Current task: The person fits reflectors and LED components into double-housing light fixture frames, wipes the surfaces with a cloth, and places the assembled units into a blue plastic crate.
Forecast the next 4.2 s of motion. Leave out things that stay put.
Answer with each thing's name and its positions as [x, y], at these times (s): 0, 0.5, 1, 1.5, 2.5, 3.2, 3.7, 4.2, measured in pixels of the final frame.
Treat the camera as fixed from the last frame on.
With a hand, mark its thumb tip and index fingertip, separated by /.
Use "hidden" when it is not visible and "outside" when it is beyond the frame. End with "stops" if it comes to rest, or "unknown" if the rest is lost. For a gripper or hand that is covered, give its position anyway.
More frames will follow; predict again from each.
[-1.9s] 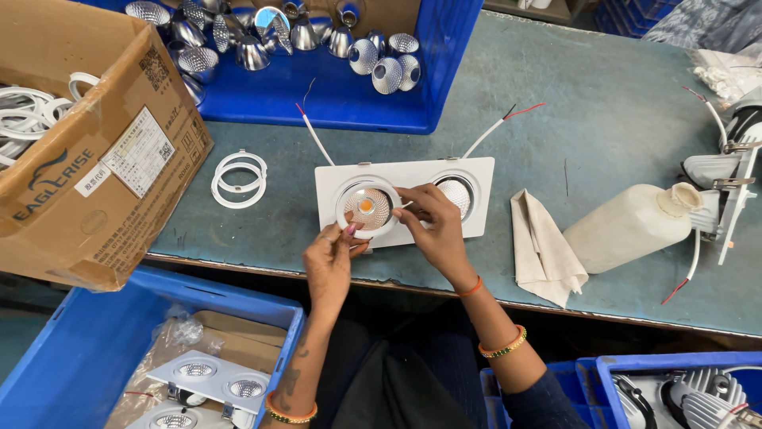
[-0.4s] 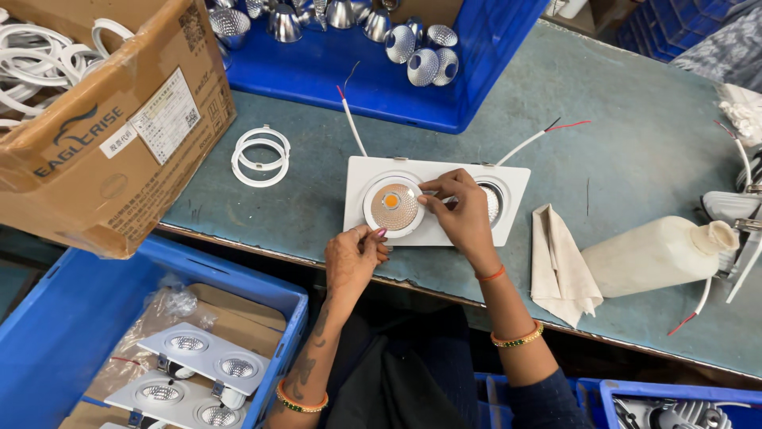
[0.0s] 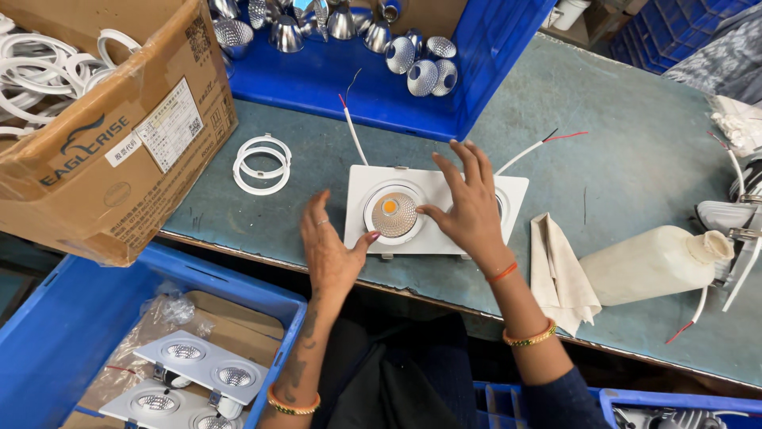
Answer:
white double-housing light fixture: [436, 212] [437, 207] [437, 206] [437, 204] [434, 203] [422, 207] [412, 200] [440, 199]
white plastic retaining ring: [394, 214] [393, 207] [391, 206] [391, 204] [389, 204] [381, 203] [372, 199] [393, 190]
left hand: [376, 232]/[334, 200] [376, 225]/[345, 208] [377, 222]/[350, 214] [374, 218]/[344, 203] [347, 208]/[344, 205] [331, 199]/[342, 204] [329, 197]/[326, 195] [365, 119]/[357, 99]
right hand: [420, 209]/[436, 158] [419, 204]/[422, 169] [415, 200]/[423, 168] [396, 206]/[423, 165] [397, 203]/[416, 161] [399, 205]/[398, 162] [391, 198]/[388, 156] [404, 190]/[400, 153]

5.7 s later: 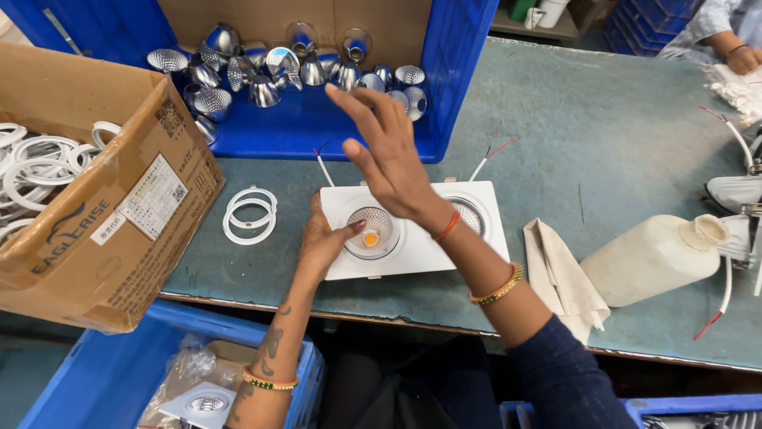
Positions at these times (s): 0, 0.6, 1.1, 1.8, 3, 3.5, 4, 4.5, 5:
white plastic retaining ring: [249, 222] [249, 222] [249, 222] [249, 222] [249, 222] [249, 222] [243, 219] [250, 213] [456, 264]
left hand: [363, 225]/[327, 188] [359, 221]/[325, 189] [348, 160]/[303, 123] [351, 230]/[317, 214] [356, 253]/[336, 238] [340, 229]/[330, 225] [275, 228]/[262, 219] [255, 232]/[256, 226] [425, 272]/[431, 267]
right hand: [352, 163]/[346, 118] [371, 237]/[365, 172] [374, 235]/[367, 181] [378, 205]/[365, 175] [470, 264]/[470, 254] [464, 268]/[466, 267] [477, 261]/[474, 264] [489, 263]/[486, 261] [484, 270]/[481, 258]

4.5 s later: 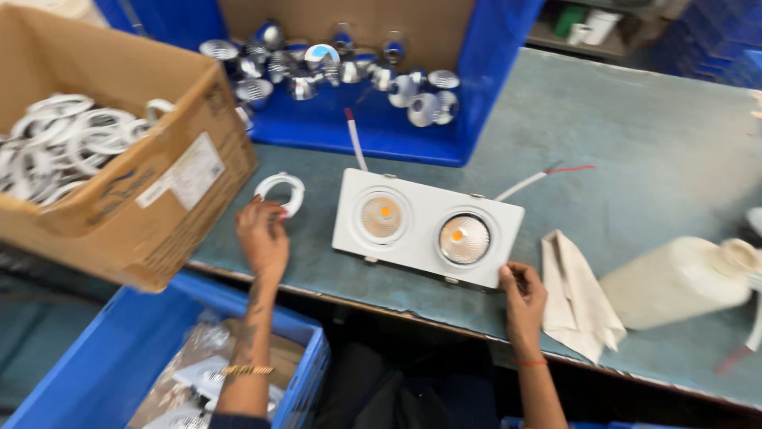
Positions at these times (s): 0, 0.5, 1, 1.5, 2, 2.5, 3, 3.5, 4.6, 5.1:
white plastic retaining ring: [277, 198] [471, 267] [476, 257] [479, 257] [468, 244] [468, 257] [474, 246] [470, 235] [472, 245] [473, 244]
left hand: [280, 215]/[282, 210] [439, 270]/[446, 266] [440, 257]/[449, 255] [445, 263]/[442, 249] [444, 240]/[442, 228] [444, 244]/[454, 228] [460, 255]/[461, 227] [448, 232]/[454, 211] [453, 248]/[458, 226] [450, 243]/[454, 223]
right hand: [505, 269]/[503, 268] [500, 275]/[498, 263] [494, 263]/[496, 259] [502, 267]/[509, 260] [495, 260]/[502, 246] [502, 257]/[504, 241] [497, 256]/[505, 252] [489, 252]/[501, 233] [497, 260]/[504, 236] [487, 260]/[504, 239]

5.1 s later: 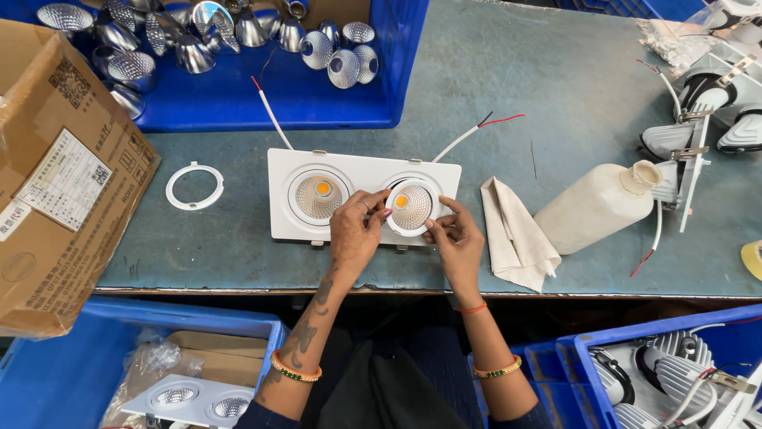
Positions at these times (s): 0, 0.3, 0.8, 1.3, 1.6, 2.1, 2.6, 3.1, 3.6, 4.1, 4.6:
white double-housing light fixture: [363, 198] [363, 198] [359, 198] [356, 200] [350, 209] [354, 207] [364, 205] stops
white plastic retaining ring: [319, 197] [319, 197] [319, 197] [305, 195] [306, 205] [312, 204] [314, 203] [318, 205] [318, 207] [315, 204] [320, 201]
left hand: [388, 211]/[390, 189] [386, 213]/[387, 194] [386, 214]/[372, 182] [385, 157]/[368, 165] [387, 152]/[361, 169] [391, 146]/[366, 167] [392, 144]/[369, 169] [474, 88]/[461, 56] [429, 141]/[420, 121] [421, 193]/[385, 164] [411, 185]/[390, 159]
right hand: [428, 221]/[440, 198] [429, 220]/[440, 199] [433, 207]/[461, 180] [446, 202]/[462, 171] [449, 197]/[455, 171] [421, 182]/[442, 151] [421, 194]/[440, 150] [421, 192]/[434, 152] [420, 194]/[438, 151] [439, 166]/[456, 130] [428, 143]/[440, 100]

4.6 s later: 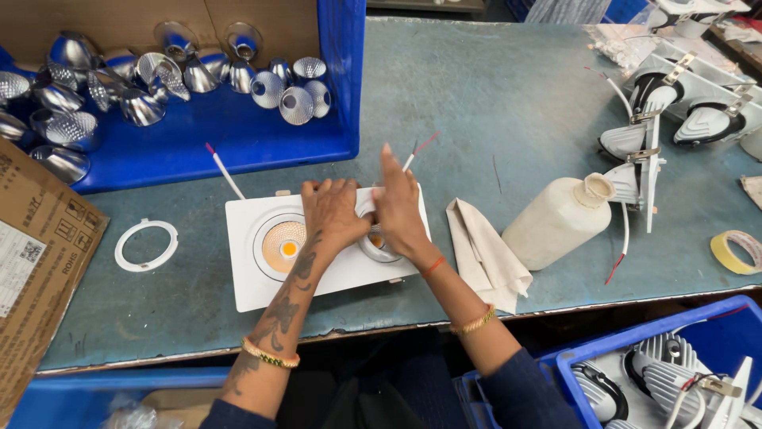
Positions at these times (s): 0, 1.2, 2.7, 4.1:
white double-housing light fixture: [324, 245] [325, 261] [154, 426] [194, 411]
white plastic retaining ring: [283, 245] [275, 271] outside hidden
white plastic retaining ring: [379, 238] [380, 247] [199, 362] hidden
left hand: [376, 218]/[353, 194] [361, 256]/[339, 219] [140, 413]/[130, 394] [179, 412]/[169, 418]
right hand: [382, 182]/[390, 138] [396, 268]/[405, 250] [420, 226]/[416, 223] [408, 239]/[407, 239]

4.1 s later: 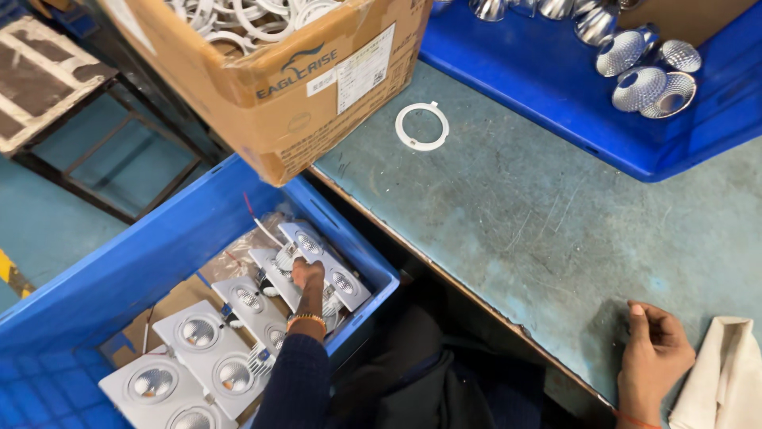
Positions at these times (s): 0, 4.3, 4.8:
white double-housing light fixture: [325, 265] [311, 256] [311, 256]
left hand: [318, 257]/[309, 254] [268, 300]/[224, 302] [287, 275]/[242, 287]

